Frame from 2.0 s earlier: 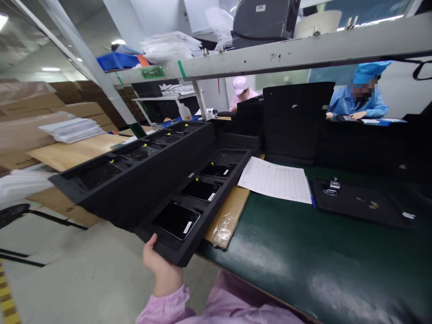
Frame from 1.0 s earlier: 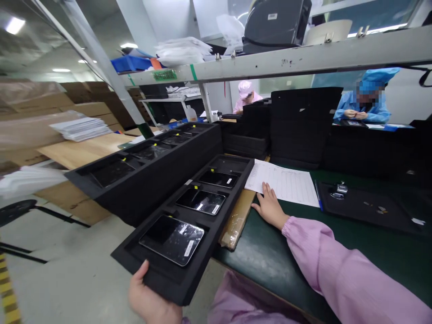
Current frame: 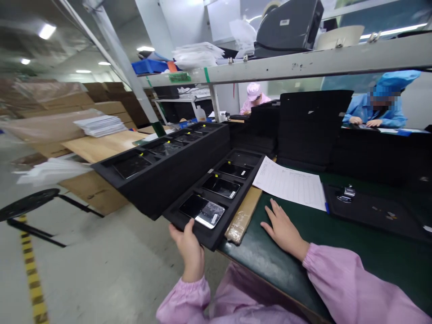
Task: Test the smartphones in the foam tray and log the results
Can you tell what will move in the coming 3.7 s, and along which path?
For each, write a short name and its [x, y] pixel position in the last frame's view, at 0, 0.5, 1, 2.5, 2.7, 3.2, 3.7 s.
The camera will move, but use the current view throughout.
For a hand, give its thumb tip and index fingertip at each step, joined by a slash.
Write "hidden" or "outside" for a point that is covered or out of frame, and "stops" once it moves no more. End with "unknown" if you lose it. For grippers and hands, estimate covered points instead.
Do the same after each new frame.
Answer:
black foam tray with three phones: [217, 191] [217, 189] [227, 191] stops
black foam tray with four phones: hidden outside outside outside outside [415, 236] [347, 287]
smartphone with two white labels: hidden hidden hidden hidden outside [375, 227] [269, 241]
smartphone with white label: hidden hidden hidden outside outside outside [328, 273]
smartphone with white label: hidden hidden hidden outside outside outside [394, 298]
left hand: [191, 219]/[178, 217] [193, 218]/[171, 216] [257, 232]/[240, 209] [309, 248]/[306, 237] outside unknown
right hand: [262, 223]/[265, 208] [321, 308]/[307, 274] [354, 206]/[344, 203] unknown

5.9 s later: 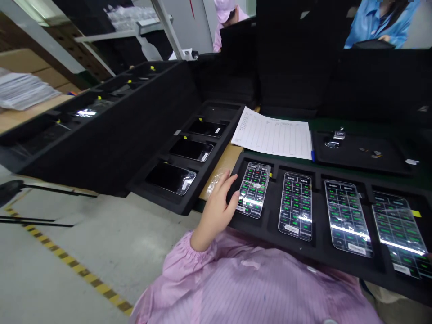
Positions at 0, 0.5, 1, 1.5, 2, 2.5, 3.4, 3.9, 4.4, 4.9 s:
left hand: [238, 192]/[237, 176] [239, 201]/[249, 198] [236, 198]/[249, 185] [243, 213]/[253, 200] [276, 225]/[291, 211] [275, 216]/[290, 205] [243, 163]/[245, 156] [254, 160]/[254, 166] [261, 163]/[256, 170] [250, 149]/[258, 166]

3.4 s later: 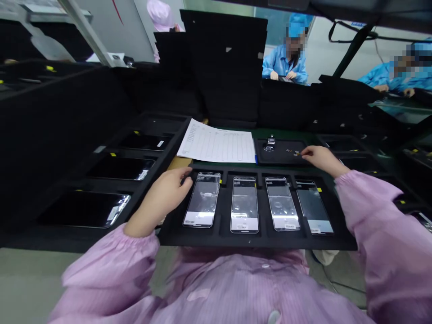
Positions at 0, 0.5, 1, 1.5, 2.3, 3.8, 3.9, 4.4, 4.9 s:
smartphone with two white labels: [203, 199] [203, 199] [203, 203] [199, 205] [214, 194] [222, 189] [221, 187] [236, 196] [235, 199]
small test plug: hidden hidden hidden hidden [263, 214] [255, 219] [255, 217] [258, 226] [257, 226]
left hand: [189, 177]/[192, 170] [202, 173]/[204, 179] [209, 175]/[206, 182] [192, 162]/[206, 177] [214, 192]/[214, 184] [224, 186]/[219, 177] [225, 187]/[217, 174] [236, 192]/[235, 187] [235, 193]/[234, 186]
right hand: [303, 156]/[301, 157] [292, 150]/[294, 154] [296, 136]/[296, 138] [286, 202]/[288, 203] [263, 210]/[257, 215] [253, 217]/[260, 225] [254, 217]/[260, 225] [250, 231]/[254, 229] [250, 230]/[252, 235]

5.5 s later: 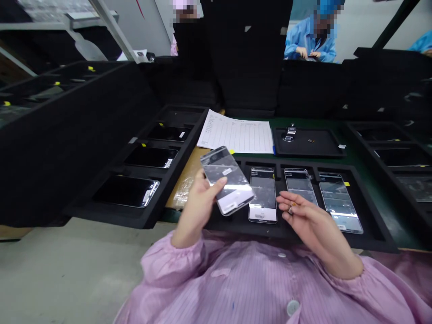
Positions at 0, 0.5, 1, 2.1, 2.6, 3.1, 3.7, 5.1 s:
smartphone with white label: [263, 193] [263, 193] [266, 192] [266, 176] [268, 175] [274, 178] [261, 183] [261, 183]
smartphone with white label: [300, 189] [300, 189] [300, 189] [300, 189] [300, 189] [300, 189] [300, 189] [305, 177]
small test plug: hidden hidden hidden hidden hidden hidden [323, 196] [316, 212]
left hand: [233, 179]/[224, 168] [228, 180]/[224, 168] [269, 193]/[254, 175] [265, 180]/[255, 174] [268, 181]/[256, 171] [276, 187]/[261, 174] [272, 194]/[273, 177] [301, 178]/[293, 173]
right hand: [286, 208]/[281, 197] [293, 201]/[289, 201] [295, 202]/[290, 201] [285, 213]/[289, 223] [288, 215]/[292, 225] [283, 214]/[291, 222] [323, 194]/[319, 186] [319, 217]/[320, 228]

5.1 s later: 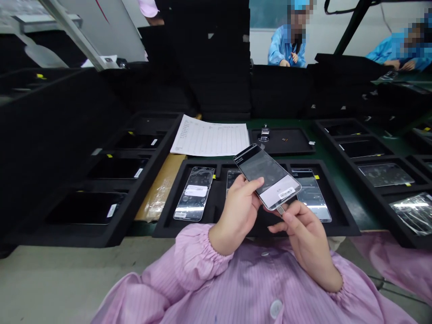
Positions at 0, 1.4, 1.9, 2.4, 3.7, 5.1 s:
smartphone with white label: [267, 176] [273, 188] stops
smartphone with white label: [311, 193] [311, 188] [322, 192] [331, 184] [314, 195] [314, 195]
small test plug: [284, 140] [298, 131] [362, 216] [346, 221] hidden hidden
left hand: [265, 178]/[258, 173] [320, 210]/[302, 179] [324, 182]/[321, 185] [323, 182]/[322, 178] [249, 165]/[253, 148] [180, 212]/[187, 196]
right hand: [282, 213]/[285, 224] [296, 132]/[298, 131] [361, 218]/[361, 214] [350, 224]/[349, 237] [355, 204]/[359, 194] [249, 218]/[247, 196]

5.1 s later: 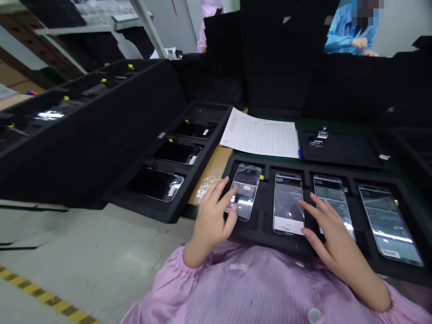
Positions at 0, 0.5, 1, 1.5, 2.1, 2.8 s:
left hand: [232, 204]/[238, 190] [230, 191]/[232, 170] [232, 193]/[225, 165] [221, 188]/[217, 166] [225, 184]/[221, 164] [239, 202]/[242, 190]
right hand: [302, 229]/[300, 204] [307, 227]/[301, 208] [309, 227]/[303, 210] [315, 249]/[314, 224] [313, 245]/[318, 218] [307, 228]/[304, 211]

